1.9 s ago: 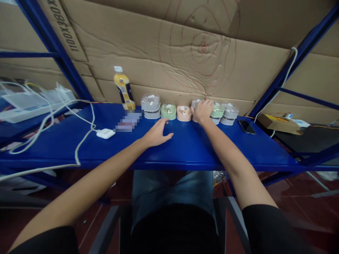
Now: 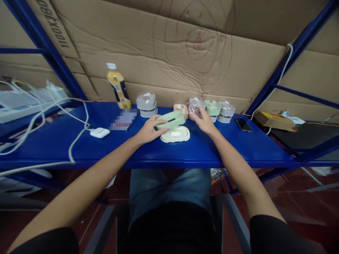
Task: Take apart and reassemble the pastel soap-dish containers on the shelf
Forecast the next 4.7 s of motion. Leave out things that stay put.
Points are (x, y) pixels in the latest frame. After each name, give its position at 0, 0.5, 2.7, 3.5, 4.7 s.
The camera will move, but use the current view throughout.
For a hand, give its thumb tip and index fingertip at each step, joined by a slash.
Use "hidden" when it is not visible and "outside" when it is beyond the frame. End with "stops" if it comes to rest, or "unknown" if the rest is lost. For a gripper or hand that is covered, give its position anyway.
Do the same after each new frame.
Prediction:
green soap dish with clear lid: (171, 120) (164, 117) hidden (167, 109) (167, 109)
grey soap dish with clear lid: (146, 101) (146, 101) (146, 101) (162, 97) (177, 125)
right hand: (188, 113)/(191, 108) (184, 123)/(188, 116) (179, 127)/(180, 121) (184, 117)/(188, 108) (190, 111)/(194, 105)

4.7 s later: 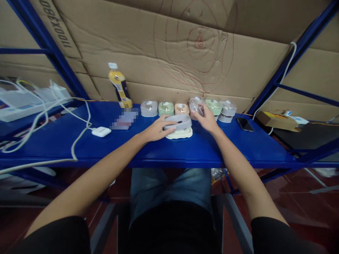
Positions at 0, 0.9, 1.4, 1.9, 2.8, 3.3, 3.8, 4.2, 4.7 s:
grey soap dish with clear lid: (177, 124) (180, 128) (181, 128) (175, 116) (182, 103) stops
grey soap dish with clear lid: (149, 108) (149, 108) (149, 108) (149, 108) (148, 107) (150, 106) (177, 124) (176, 128) (179, 128)
left hand: (175, 129)/(178, 124) (179, 135)/(178, 118) (179, 140)/(180, 112) (174, 127)/(170, 107) (169, 102)/(157, 91) (159, 110)/(149, 102) (170, 137)/(177, 112) (176, 141)/(177, 116) (176, 136)/(179, 130)
right hand: (191, 111)/(195, 104) (183, 129)/(182, 112) (177, 137)/(172, 120) (187, 115)/(184, 109) (208, 100)/(200, 106) (205, 102)/(199, 108) (179, 132)/(180, 109) (173, 141)/(174, 120) (191, 114)/(197, 110)

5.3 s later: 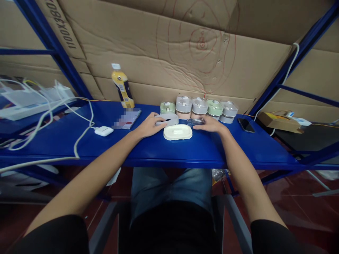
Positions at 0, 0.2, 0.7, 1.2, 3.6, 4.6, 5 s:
grey soap dish with clear lid: (167, 120) (174, 122) (179, 127) (180, 129) (149, 100) stops
grey soap dish with clear lid: (230, 109) (230, 109) (230, 109) (230, 109) (214, 106) (179, 127) (179, 128)
left hand: (167, 124)/(166, 123) (172, 128)/(173, 122) (180, 139)/(177, 115) (179, 141)/(179, 118) (155, 105)/(143, 96) (176, 140)/(176, 116) (180, 141)/(178, 117)
right hand: (192, 128)/(194, 120) (191, 121)/(195, 113) (179, 138)/(176, 119) (179, 139)/(174, 121) (207, 112)/(222, 103) (187, 141)/(180, 119) (176, 140)/(176, 120)

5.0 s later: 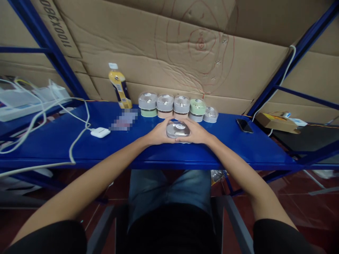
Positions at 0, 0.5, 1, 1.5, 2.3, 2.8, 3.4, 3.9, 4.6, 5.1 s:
grey soap dish with clear lid: (178, 129) (180, 129) (167, 121) (179, 128) (180, 129) (215, 132) (224, 115) stops
grey soap dish with clear lid: (210, 114) (210, 114) (210, 114) (210, 114) (210, 114) (210, 114) (210, 114) (212, 118) (183, 133) (180, 126)
left hand: (179, 142)/(177, 118) (178, 136)/(180, 131) (168, 126)/(166, 124) (178, 135)/(177, 120) (181, 142)/(178, 120) (178, 138)/(177, 123) (177, 137)/(177, 125) (177, 137)/(177, 125) (181, 147)/(181, 122) (178, 133)/(177, 128)
right hand: (175, 142)/(174, 121) (193, 122)/(194, 112) (195, 133)/(193, 123) (192, 125)/(193, 112) (180, 142)/(176, 121) (212, 140)/(217, 124) (221, 119)/(231, 113) (206, 126)/(212, 117) (186, 122)/(192, 108) (193, 122)/(198, 114)

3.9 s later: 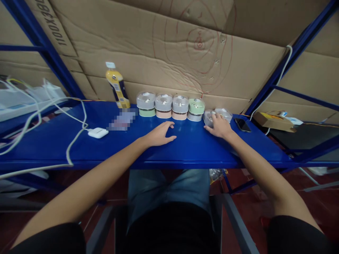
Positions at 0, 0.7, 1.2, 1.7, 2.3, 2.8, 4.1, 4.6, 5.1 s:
green soap dish with clear lid: (197, 106) (197, 106) (197, 106) (197, 106) (197, 106) (197, 106) (197, 106) (196, 106) (202, 99)
grey soap dish with clear lid: (210, 118) (182, 133) (179, 126) (173, 121) (179, 131) (179, 132) (209, 115) stops
left hand: (176, 137)/(175, 125) (180, 147)/(179, 122) (177, 133)/(176, 128) (172, 129)/(170, 122) (181, 146)/(176, 117) (180, 146)/(178, 119) (178, 137)/(177, 125) (178, 137)/(178, 125) (178, 136)/(176, 121)
right hand: (205, 125)/(210, 116) (184, 122)/(190, 108) (192, 121)/(197, 114) (191, 123)/(195, 114) (172, 143)/(170, 124) (177, 142)/(175, 123) (219, 115)/(227, 114) (196, 109)/(206, 103) (199, 104)/(209, 98)

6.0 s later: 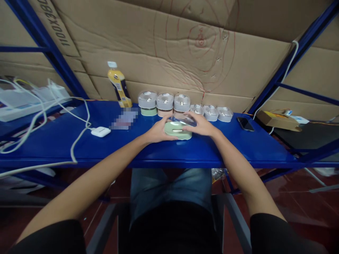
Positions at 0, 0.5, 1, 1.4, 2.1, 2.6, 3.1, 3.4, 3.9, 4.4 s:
green soap dish with clear lid: (178, 129) (174, 121) (171, 119) (180, 128) (179, 129) (179, 129) (190, 122) (226, 100) (224, 106) (227, 107)
left hand: (178, 139)/(177, 117) (173, 127)/(173, 124) (171, 126)/(170, 119) (181, 140)/(177, 115) (180, 142)/(176, 115) (180, 142)/(176, 117) (177, 136)/(174, 116) (177, 133)/(174, 117) (177, 135)/(175, 119) (178, 135)/(175, 120)
right hand: (182, 129)/(180, 115) (192, 118)/(194, 110) (191, 123)/(192, 113) (182, 136)/(176, 117) (179, 139)/(172, 121) (179, 140)/(173, 120) (191, 128)/(189, 112) (221, 102)/(232, 98) (220, 102)/(233, 99) (185, 126)/(190, 114)

